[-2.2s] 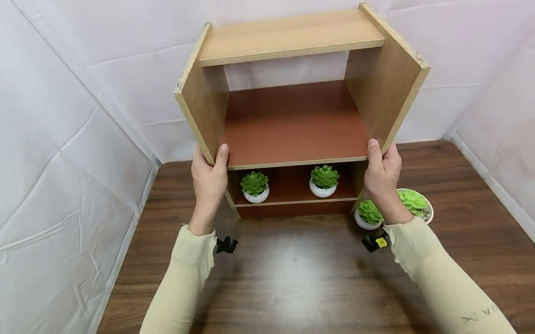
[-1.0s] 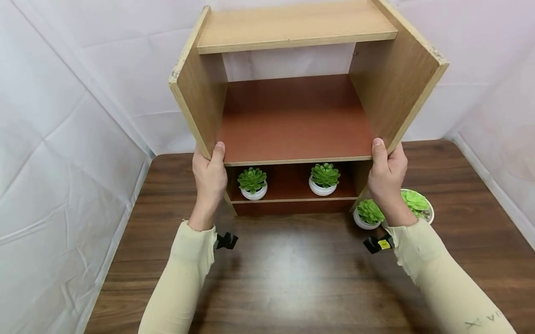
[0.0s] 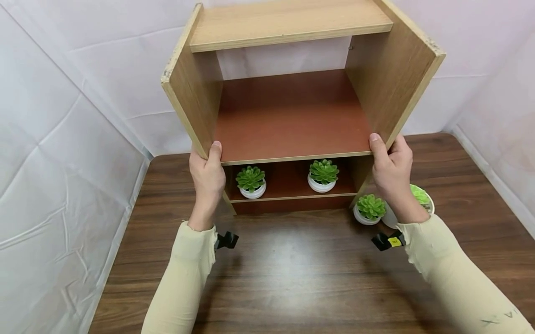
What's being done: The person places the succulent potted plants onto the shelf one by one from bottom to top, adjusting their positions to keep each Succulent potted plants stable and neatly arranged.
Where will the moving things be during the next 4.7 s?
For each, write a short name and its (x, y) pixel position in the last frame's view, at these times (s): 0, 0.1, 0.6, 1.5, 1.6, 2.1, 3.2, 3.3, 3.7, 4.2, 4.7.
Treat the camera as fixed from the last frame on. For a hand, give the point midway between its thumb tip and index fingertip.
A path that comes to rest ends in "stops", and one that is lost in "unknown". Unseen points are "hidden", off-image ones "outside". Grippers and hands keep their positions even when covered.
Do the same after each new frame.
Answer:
right hand: (371, 131) (372, 132) (369, 133) (382, 132) (386, 133) (406, 141) (416, 163) (416, 164) (420, 171) (418, 182) (415, 188)

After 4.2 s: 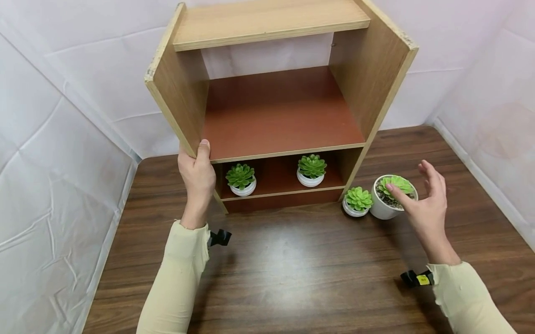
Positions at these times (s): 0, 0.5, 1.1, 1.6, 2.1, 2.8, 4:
right hand: (402, 173) (399, 179) (400, 189) (404, 193) (395, 192) (396, 192) (389, 193)

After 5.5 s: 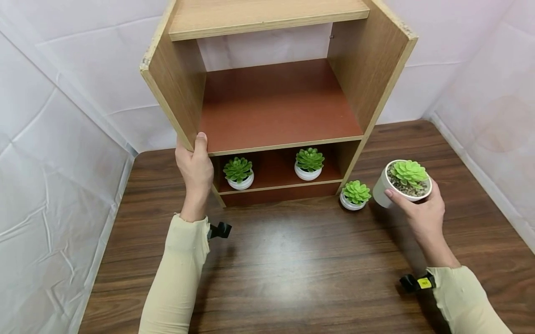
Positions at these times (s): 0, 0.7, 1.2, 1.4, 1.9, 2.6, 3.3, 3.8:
succulent in tall white pot with pebbles: (405, 183) (404, 180) (401, 178) (400, 180) (395, 179) (381, 179) (374, 179) (366, 177)
right hand: (400, 181) (398, 178) (394, 176) (393, 177) (389, 177) (374, 179) (368, 178) (361, 177)

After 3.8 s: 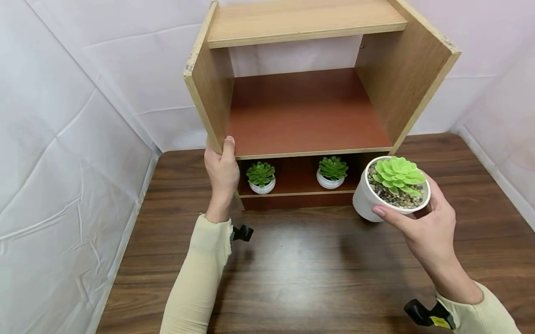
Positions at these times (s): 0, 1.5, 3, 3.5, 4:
succulent in tall white pot with pebbles: (394, 188) (356, 184) (326, 148) (312, 131) (306, 120)
right hand: (389, 188) (353, 184) (319, 149) (306, 133) (297, 122)

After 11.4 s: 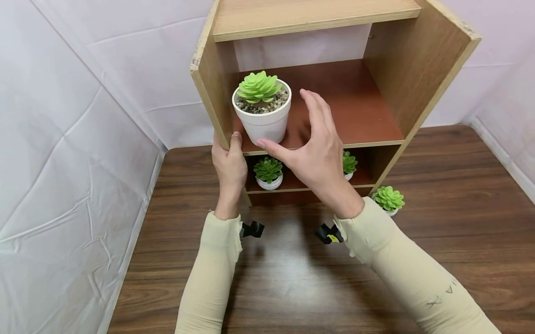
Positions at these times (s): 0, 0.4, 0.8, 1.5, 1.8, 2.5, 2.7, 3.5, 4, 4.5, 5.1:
right hand: (282, 118) (286, 127) (290, 137) (301, 154) (312, 160) (328, 170) (334, 173) (367, 175) (384, 175) (391, 178) (393, 183)

